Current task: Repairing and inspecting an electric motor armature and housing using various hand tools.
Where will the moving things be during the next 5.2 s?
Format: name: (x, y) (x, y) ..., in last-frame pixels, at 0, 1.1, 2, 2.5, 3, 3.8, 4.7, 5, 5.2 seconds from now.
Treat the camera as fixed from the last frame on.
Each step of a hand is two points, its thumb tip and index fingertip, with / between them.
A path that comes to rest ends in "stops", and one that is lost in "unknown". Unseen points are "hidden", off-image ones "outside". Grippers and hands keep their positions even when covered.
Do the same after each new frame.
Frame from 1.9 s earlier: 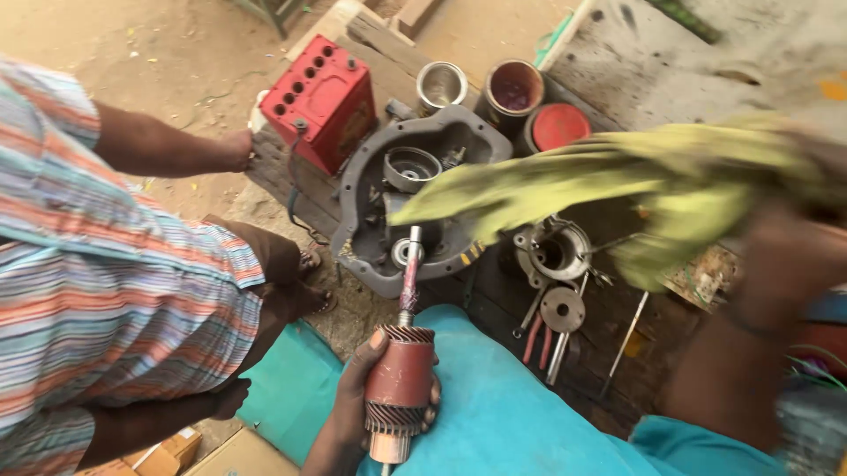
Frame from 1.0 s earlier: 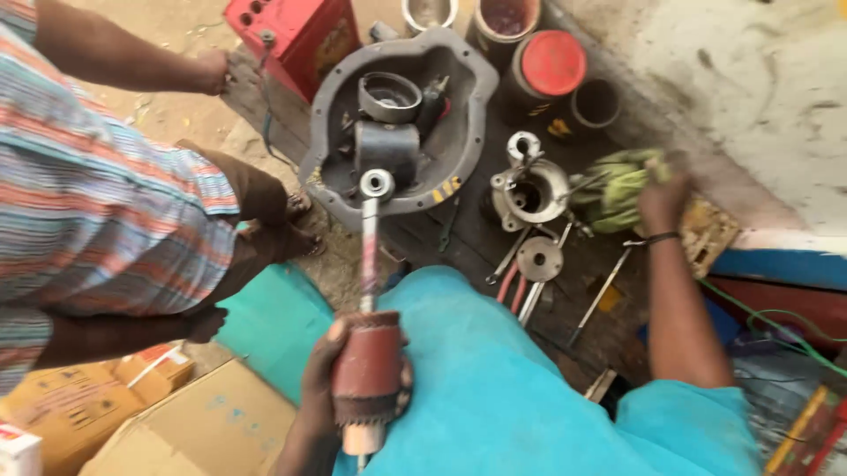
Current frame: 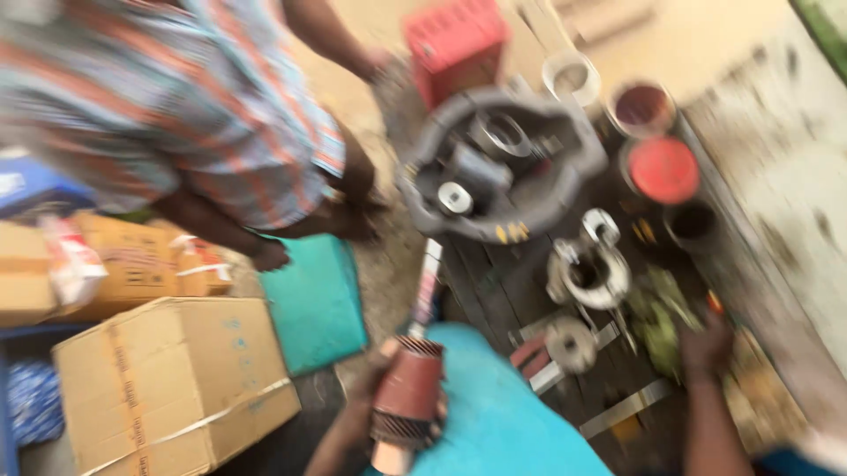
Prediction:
red motor armature with steel shaft: (408, 387) (405, 337) (435, 260) (506, 284) (521, 293) (511, 308) (498, 308) stops
green cloth rag: (658, 317) (673, 319) (672, 341) (661, 326) (657, 338) (659, 304) stops
small steel pinion drive gear: (455, 198) (455, 198) (455, 198) (455, 198) (455, 198) (455, 198) (491, 193) (585, 215) (589, 265)
left hand: (380, 346)/(433, 368) (385, 288)/(439, 327) (456, 292)/(449, 245) (519, 312)/(517, 269) (535, 318)/(525, 280) (519, 327)/(517, 287) (499, 331)/(510, 300) (498, 326)/(510, 291) (503, 324)/(515, 292)
right hand: (676, 316)/(700, 303) (715, 342)/(709, 319) (638, 359)/(661, 343) (601, 364)/(620, 363) (641, 385)/(647, 374) (575, 329)/(589, 304) (500, 188)/(504, 177) (591, 245)/(586, 180) (564, 283)/(581, 232)

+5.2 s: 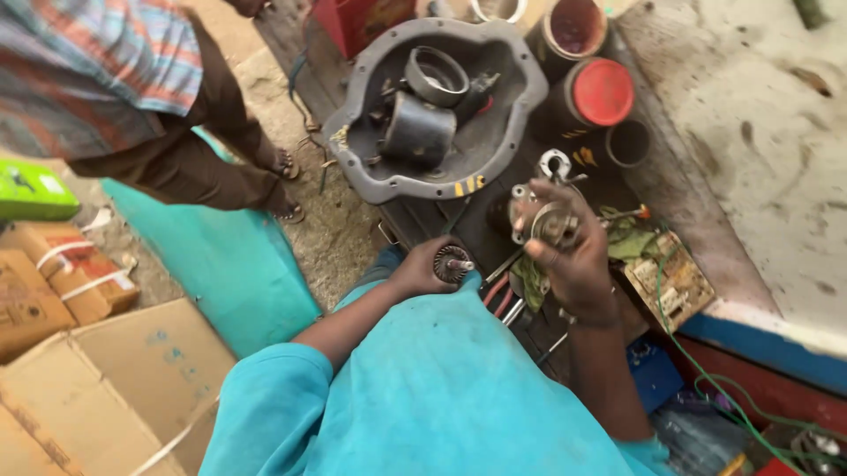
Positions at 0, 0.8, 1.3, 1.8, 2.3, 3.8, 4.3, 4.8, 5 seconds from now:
red motor armature with steel shaft: (450, 264) (458, 265) (454, 265) (454, 267) (448, 251) (465, 254) stops
small steel pinion drive gear: (556, 226) (500, 262) (489, 262) (480, 245) (487, 236) (487, 236) (487, 236) hidden hidden
round flat metal plate with center hole: hidden hidden hidden hidden hidden (574, 301) (516, 279) (510, 267) (498, 265)
left hand: (456, 286)/(461, 252) (461, 286)/(462, 249) (457, 288)/(462, 248) (460, 284)/(468, 251) (454, 272)/(457, 233) (467, 274)/(478, 236) stops
right hand: (529, 247)/(535, 188) (500, 260)/(497, 239) (476, 263)/(495, 252) (471, 250)/(486, 232) (480, 252)/(505, 230) (577, 307)/(587, 312) (543, 280)/(541, 275) (538, 268)/(537, 267) (528, 267)/(529, 266)

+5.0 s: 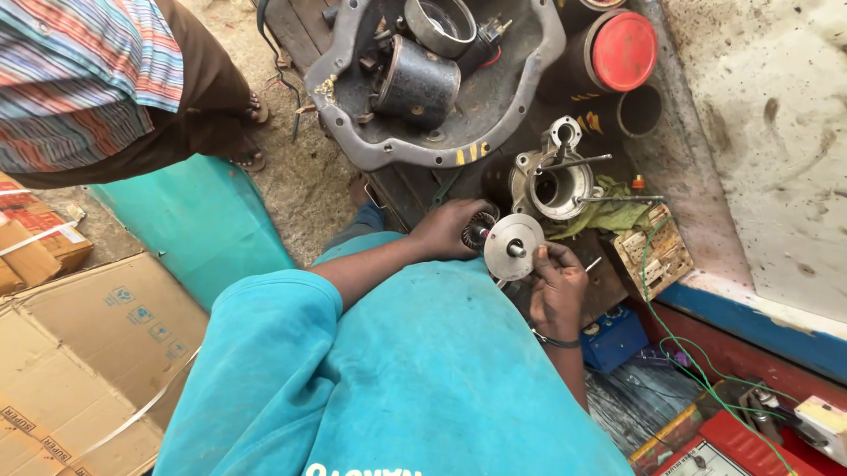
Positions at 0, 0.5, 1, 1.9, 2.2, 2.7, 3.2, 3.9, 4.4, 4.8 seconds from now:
red motor armature with steel shaft: (478, 230) (478, 227) (493, 236) (490, 231) (488, 224) (480, 219) (477, 214) (473, 209) (475, 207) (480, 214)
small steel pinion drive gear: hidden hidden hidden hidden hidden hidden hidden hidden (520, 239) (564, 254)
round flat metal plate with center hole: (513, 247) (500, 238) (489, 233) (489, 230) (488, 221) (479, 218) (475, 213) (473, 209) (474, 207) (480, 214)
left hand: (483, 251)/(493, 210) (486, 246)/(494, 207) (488, 251)/(498, 210) (480, 249)/(496, 201) (479, 234)/(487, 194) (480, 236)/(484, 198) (478, 232)/(479, 194) (474, 229)/(474, 190) (478, 228)/(478, 191) (482, 235)/(484, 193)
right hand: (541, 248)/(542, 246) (527, 241)/(527, 237) (512, 238)/(515, 234) (467, 258)/(509, 205) (462, 245)/(500, 217) (521, 254)/(513, 262) (519, 246)/(533, 253) (475, 232)/(493, 199) (517, 246)/(525, 226) (541, 265)/(578, 243)

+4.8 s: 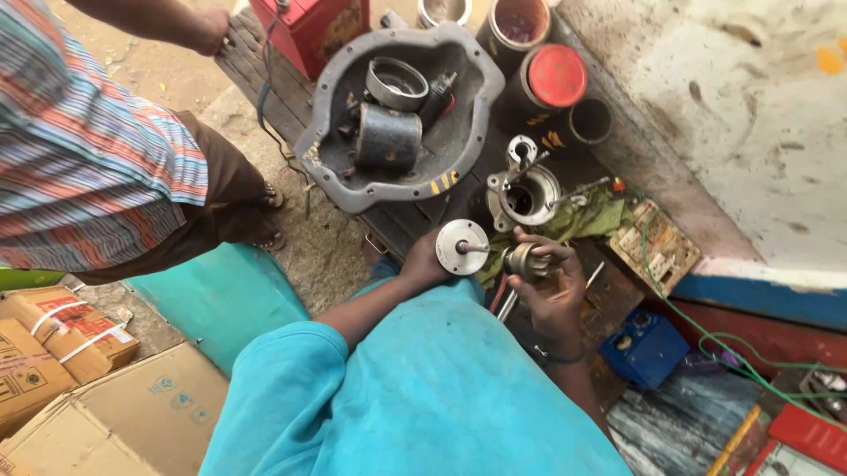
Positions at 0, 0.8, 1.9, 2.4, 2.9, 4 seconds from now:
red motor armature with steel shaft: (462, 247) (450, 247) (442, 246) (440, 243) (439, 243) (430, 243)
small steel pinion drive gear: (529, 260) (479, 253) (477, 247) (475, 249) (481, 247) (468, 248)
left hand: (468, 265)/(461, 228) (468, 274)/(461, 224) (453, 265)/(453, 224) (453, 264)/(441, 227) (445, 263)/(442, 227) (443, 270)/(442, 224)
right hand: (511, 275)/(536, 248) (466, 275)/(474, 241) (470, 269)/(468, 232) (462, 269)/(469, 231) (466, 268)/(480, 227) (457, 267)/(465, 226)

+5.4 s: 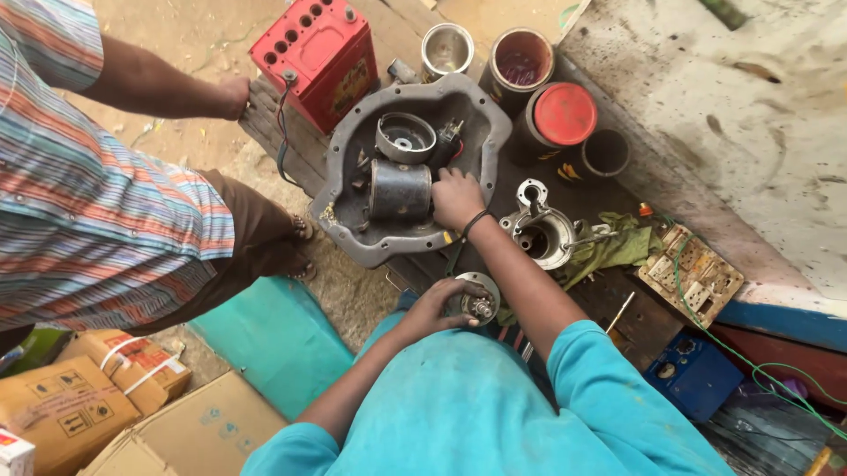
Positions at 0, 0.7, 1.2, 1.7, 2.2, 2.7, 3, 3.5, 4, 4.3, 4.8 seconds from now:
red motor armature with steel shaft: (459, 301) (463, 304) (466, 304) (469, 304) (451, 301) (436, 302) (433, 304) (444, 296) (457, 284) (467, 273) (480, 268)
small steel pinion drive gear: (479, 305) (482, 309) (481, 306) (490, 305) (486, 311) (469, 304) (465, 302) (470, 298) (473, 299) (480, 290) (491, 285)
round flat metal plate with center hole: (475, 296) (476, 295) (476, 296) (481, 295) (471, 308) (456, 303) (455, 302) (457, 296) (465, 289) (472, 279) (484, 275)
dark cylindrical motor housing: (400, 190) (400, 190) (400, 190) (400, 190) (400, 190) (400, 190) (400, 190) (400, 190) (409, 191) (406, 196) (383, 220)
left hand: (472, 324)/(479, 295) (478, 328)/(487, 297) (483, 324)/(485, 292) (489, 322)/(494, 291) (354, 307)/(359, 303) (356, 396)/(357, 397) (363, 387)/(362, 389) (386, 270)/(380, 262) (407, 193)/(388, 190) (404, 199)/(387, 199) (379, 235)/(357, 233)
right hand: (443, 208)/(443, 200) (485, 278)/(487, 271) (502, 317)/(499, 308) (507, 302)/(503, 293) (485, 322)/(485, 307) (472, 307)/(471, 293) (468, 302)/(469, 286) (467, 305)/(467, 286) (469, 317)/(465, 297) (472, 307)/(471, 286) (482, 306)/(483, 287)

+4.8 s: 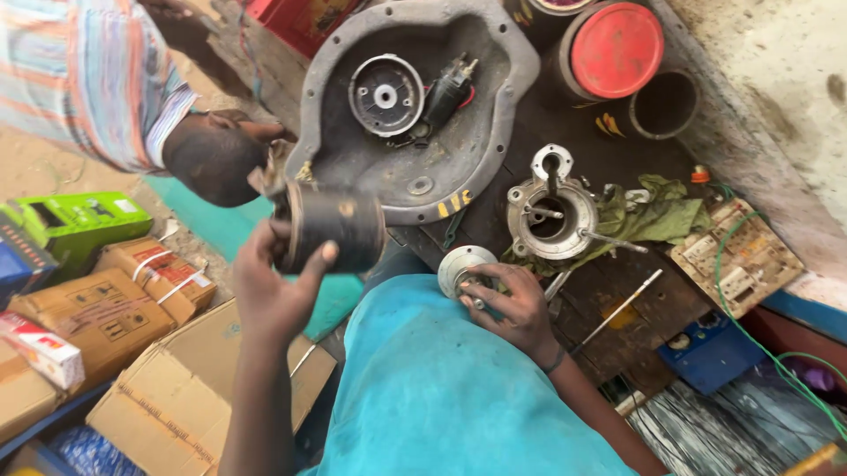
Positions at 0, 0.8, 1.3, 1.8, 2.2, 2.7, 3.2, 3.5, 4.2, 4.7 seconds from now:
red motor armature with steel shaft: (462, 262) (464, 265) (461, 266) (459, 269) (463, 271) (461, 269) (462, 275) (454, 282) (447, 292) (447, 288)
small steel pinion drive gear: (472, 284) (486, 300) (484, 302) (482, 304) (482, 307) (480, 307) (479, 305) (477, 308) (468, 313) (467, 309)
round flat metal plate with center hole: (466, 271) (475, 287) (473, 290) (471, 293) (473, 294) (471, 292) (472, 292) (465, 296) (456, 300) (455, 297)
dark cylindrical motor housing: (331, 229) (379, 270) (434, 226) stops
round metal end cap: (386, 95) (386, 95) (386, 95) (386, 95) (386, 95) (403, 84) (384, 97) (473, 152) (506, 168) (490, 151)
left hand: (330, 243)/(304, 240) (383, 297)/(377, 286) (421, 259)/(429, 236) (429, 236)/(437, 214) (379, 135)/(375, 135) (393, 88)/(370, 105) (359, 76)/(346, 88) (457, 120)/(445, 125) (498, 138)/(482, 134) (503, 135)/(471, 123)
right hand: (462, 307)/(462, 289) (479, 318)/(478, 305) (480, 325)/(477, 311) (474, 328)/(472, 314) (472, 330)/(470, 317) (469, 327)/(468, 314) (471, 321)/(469, 309) (468, 323)/(466, 312) (465, 330)/(459, 317) (463, 326)/(459, 314)

